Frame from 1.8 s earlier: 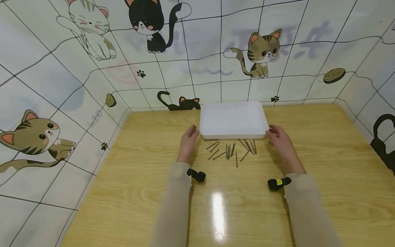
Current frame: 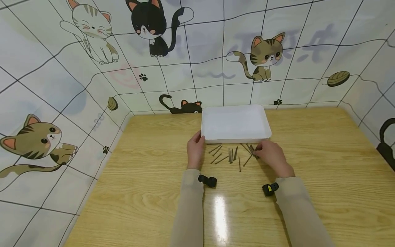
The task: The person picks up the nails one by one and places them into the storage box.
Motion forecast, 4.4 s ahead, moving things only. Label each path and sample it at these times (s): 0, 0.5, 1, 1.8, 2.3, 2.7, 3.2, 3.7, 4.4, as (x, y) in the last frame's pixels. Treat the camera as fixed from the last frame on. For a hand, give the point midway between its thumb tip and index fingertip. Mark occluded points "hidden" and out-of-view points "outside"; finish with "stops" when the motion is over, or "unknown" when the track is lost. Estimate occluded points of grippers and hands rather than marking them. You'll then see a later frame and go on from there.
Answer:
dark metal nail: (256, 152) (256, 152) (257, 151) (255, 137) (245, 128) (240, 122) (239, 121) (241, 125) (241, 125)
right hand: (257, 153) (259, 154) (260, 152) (257, 133) (247, 124) (243, 120) (243, 119) (244, 123) (246, 126)

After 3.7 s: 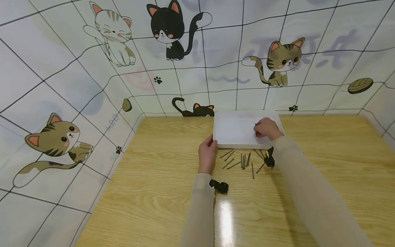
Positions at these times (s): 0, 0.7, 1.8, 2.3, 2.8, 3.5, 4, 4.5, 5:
dark metal nail: (256, 130) (256, 130) (274, 137) stops
right hand: (258, 128) (260, 131) (268, 122) (278, 130) (275, 141) (272, 145) (272, 147) (270, 151) (268, 154)

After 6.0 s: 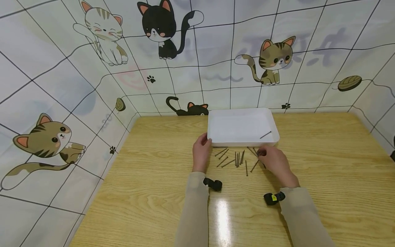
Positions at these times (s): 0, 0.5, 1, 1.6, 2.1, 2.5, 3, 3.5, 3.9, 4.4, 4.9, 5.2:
dark metal nail: (262, 156) (263, 157) (263, 157) (266, 157) (266, 157) (266, 156) (265, 155) (265, 147) (261, 131) (259, 124) (257, 125) (257, 127)
right hand: (262, 154) (263, 154) (264, 150) (268, 148) (268, 149) (267, 149) (267, 148) (266, 140) (263, 126) (262, 119) (260, 120) (260, 122)

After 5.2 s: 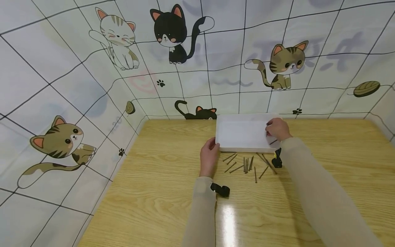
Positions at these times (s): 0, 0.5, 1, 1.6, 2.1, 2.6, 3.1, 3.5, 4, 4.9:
right hand: (270, 127) (269, 130) (270, 129) (272, 126) (279, 130) (283, 140) (280, 148) (279, 151) (278, 153) (270, 159)

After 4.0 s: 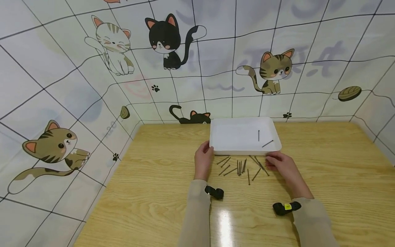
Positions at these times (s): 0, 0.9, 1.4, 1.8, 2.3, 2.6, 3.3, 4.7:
dark metal nail: (257, 161) (257, 161) (259, 162) (259, 164) (259, 165) (260, 166) (261, 166) (266, 165)
right hand: (270, 155) (262, 161) (261, 164) (262, 166) (261, 168) (262, 169) (263, 171) (267, 162)

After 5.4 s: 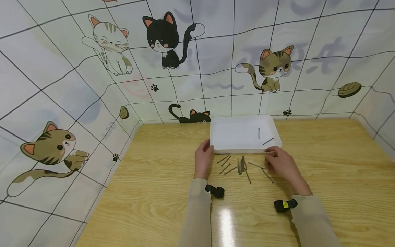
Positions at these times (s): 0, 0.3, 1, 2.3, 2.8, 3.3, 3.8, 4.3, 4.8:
dark metal nail: (268, 158) (268, 151) (264, 137) (258, 139) stops
right hand: (269, 153) (270, 148) (266, 134) (261, 139) (263, 140) (263, 137) (260, 135) (260, 137) (259, 147)

